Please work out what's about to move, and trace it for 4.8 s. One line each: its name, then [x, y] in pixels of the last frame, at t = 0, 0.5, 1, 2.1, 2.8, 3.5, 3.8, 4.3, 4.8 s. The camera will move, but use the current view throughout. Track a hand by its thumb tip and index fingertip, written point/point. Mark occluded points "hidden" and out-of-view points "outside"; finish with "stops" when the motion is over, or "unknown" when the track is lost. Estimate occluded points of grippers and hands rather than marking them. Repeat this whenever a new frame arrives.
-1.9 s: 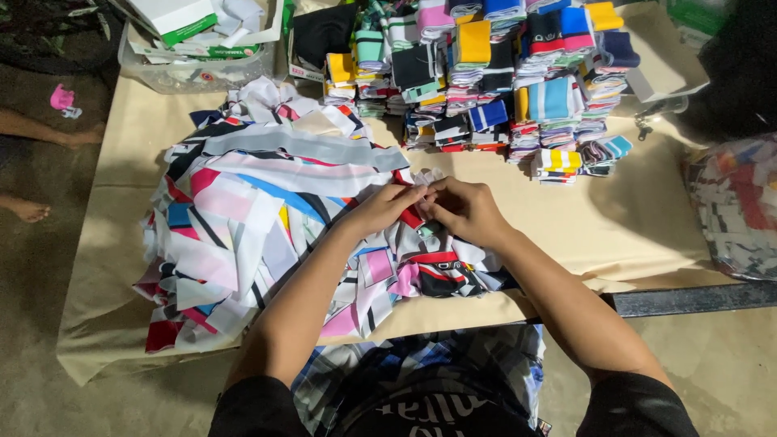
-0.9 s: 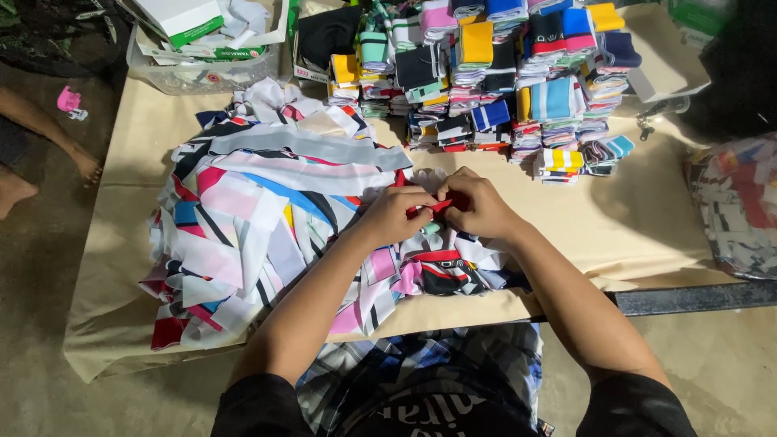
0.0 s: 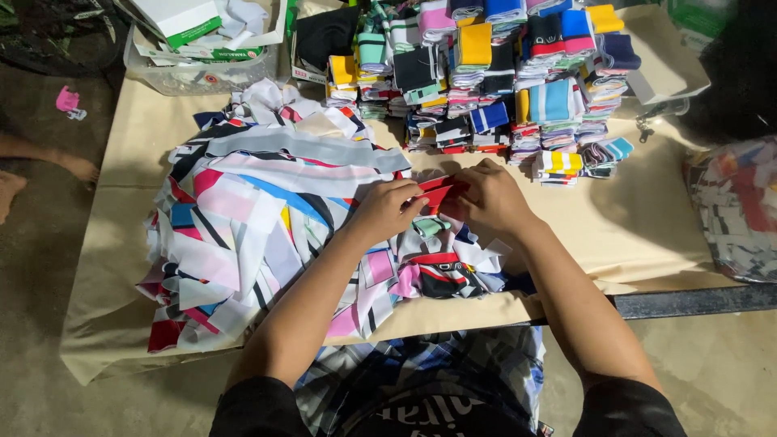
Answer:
red and white fabric strip: [438, 191] [439, 186] [444, 194] [442, 202] [453, 192] [438, 208] [440, 205] [441, 199] [441, 196]
left hand: [423, 197]/[424, 198] [432, 196]/[423, 194] [430, 198]/[428, 196] [425, 211]/[442, 188] [428, 209]/[446, 204] [434, 206]/[441, 208] [436, 204]/[444, 201] [438, 204]/[440, 198] [434, 195]/[439, 191]
right hand: [459, 202]/[458, 182] [468, 195]/[469, 178] [472, 194]/[469, 183] [471, 199]/[460, 191] [478, 173]/[474, 168] [449, 204]/[437, 191] [452, 208]/[454, 199] stops

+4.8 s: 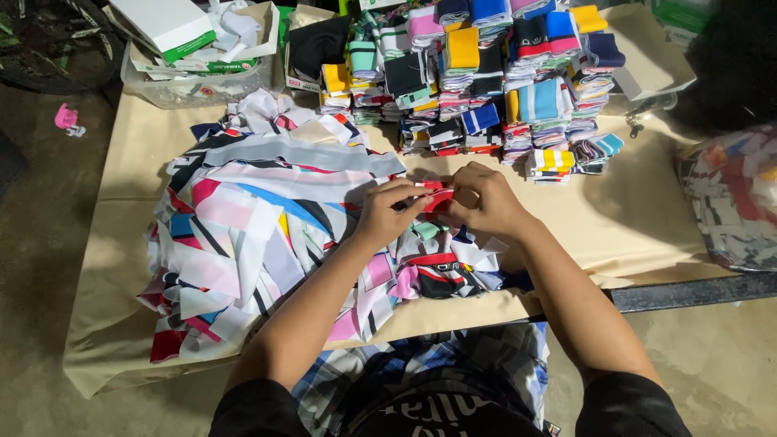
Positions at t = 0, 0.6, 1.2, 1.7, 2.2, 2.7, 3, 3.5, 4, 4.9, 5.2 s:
left hand: [429, 196]/[434, 191] [436, 201]/[431, 200] [436, 207]/[434, 202] [435, 209]/[439, 195] [433, 207]/[434, 207] [428, 206]/[433, 204] [433, 204]/[436, 204] [424, 204]/[423, 184] [424, 194]/[422, 160] [428, 210]/[430, 193] [428, 206]/[427, 197]
right hand: [448, 205]/[452, 195] [444, 203]/[442, 197] [446, 208]/[442, 197] [445, 212]/[438, 199] [442, 213]/[437, 199] [462, 194]/[449, 175] [444, 210]/[438, 193] [449, 178]/[479, 127] [430, 188]/[433, 166] [430, 200]/[432, 193] [428, 202]/[430, 200]

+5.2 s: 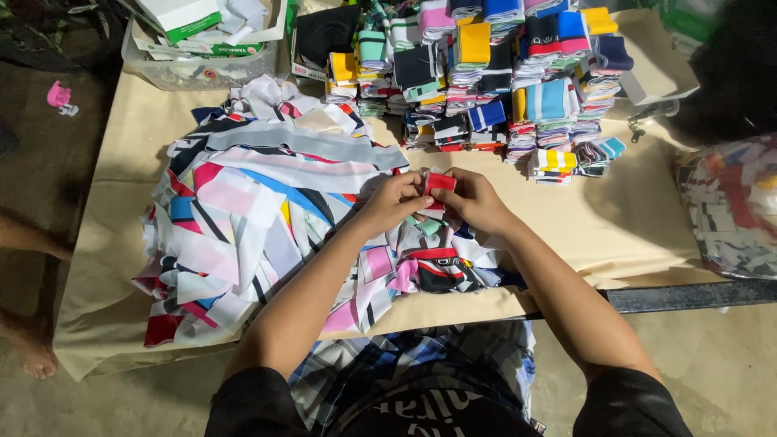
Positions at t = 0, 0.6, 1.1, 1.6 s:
left hand: [432, 201]/[431, 192] [430, 189]/[426, 181] [417, 192]/[423, 180] [425, 181]/[429, 189]
right hand: [433, 196]/[435, 194] [436, 195]/[432, 186] [441, 193]/[427, 188] [442, 191]/[420, 186]

